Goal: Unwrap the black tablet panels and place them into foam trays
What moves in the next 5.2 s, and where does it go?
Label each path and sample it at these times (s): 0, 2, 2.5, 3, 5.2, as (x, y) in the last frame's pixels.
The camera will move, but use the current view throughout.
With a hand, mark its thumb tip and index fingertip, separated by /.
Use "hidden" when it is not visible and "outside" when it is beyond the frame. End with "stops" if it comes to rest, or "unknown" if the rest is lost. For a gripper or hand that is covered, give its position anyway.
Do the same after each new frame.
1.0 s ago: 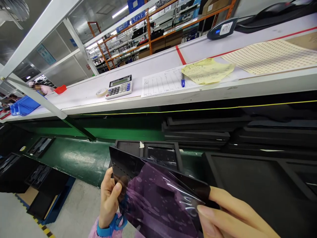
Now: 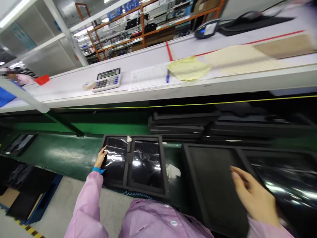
black tablet panel: (115, 159) (120, 165) (120, 165) (120, 165) hidden
black tablet panel with silver back: (290, 185) outside outside (294, 217) (115, 161)
black two-slot foam tray: (248, 188) (248, 188) (248, 188) (248, 188) (296, 206)

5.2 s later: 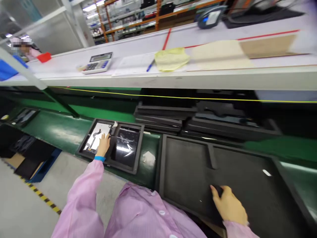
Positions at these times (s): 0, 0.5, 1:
black two-slot foam tray: (223, 185) (293, 211) outside
left hand: (116, 138)/(114, 134) (177, 167)/(177, 161) (183, 155)/(179, 149)

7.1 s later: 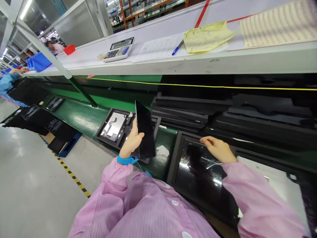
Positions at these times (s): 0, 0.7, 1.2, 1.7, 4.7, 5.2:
black tablet panel with silver back: (114, 126) (114, 126) (111, 123) (99, 117) (110, 108) (115, 96)
black tablet panel with silver back: (145, 131) (136, 135) (132, 132) (118, 125) (131, 109) (134, 96)
black tablet panel with clear film: (203, 177) (202, 158) hidden hidden hidden hidden
black two-slot foam tray: (126, 130) (123, 132) (117, 128) (109, 120) (118, 107) (122, 97)
left hand: (144, 133)/(139, 115) (141, 136)/(138, 130) (110, 142)/(110, 142) (115, 136)/(111, 134) (117, 116)/(114, 118) (120, 100)/(118, 102)
right hand: (196, 133)/(200, 140) (150, 140)/(149, 141) unknown

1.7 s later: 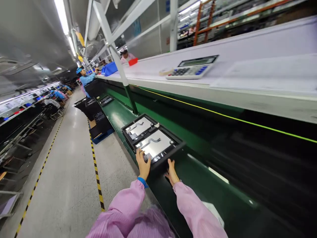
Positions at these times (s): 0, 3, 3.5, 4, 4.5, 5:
black tablet panel with silver back: (139, 128) (151, 121) (161, 110) hidden hidden hidden
black tablet panel with silver back: (155, 145) (175, 132) (185, 118) hidden hidden hidden
black two-slot foam tray: (150, 138) (162, 125) (170, 115) (172, 100) stops
left hand: (149, 156)/(145, 151) (156, 133)/(152, 133) (165, 116)/(161, 118) (179, 115)/(176, 113) outside outside

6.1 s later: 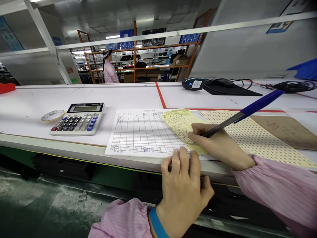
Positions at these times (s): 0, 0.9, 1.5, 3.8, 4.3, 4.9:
blue ballpoint pen: (240, 116) (307, 138) (196, 136) stops
left hand: (204, 171)/(194, 151) (204, 172)/(194, 152) (205, 188)/(193, 157) unknown
right hand: (189, 134)/(206, 139) (240, 107)/(255, 117) (241, 124)/(222, 104) unknown

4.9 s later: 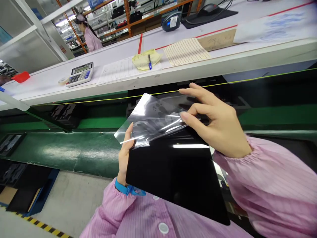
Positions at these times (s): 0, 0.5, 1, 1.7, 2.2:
black tablet panel with clear film: (173, 169) (181, 155) (188, 151) (184, 162) (179, 160)
left hand: (133, 137)/(134, 122) (138, 132)/(137, 119) (153, 135)/(150, 119) (179, 165)/(167, 149) (183, 166)/(171, 149)
right hand: (183, 112)/(190, 124) (182, 111)/(191, 122) (215, 116)/(213, 127) (195, 137)/(199, 137) (207, 132)/(217, 137)

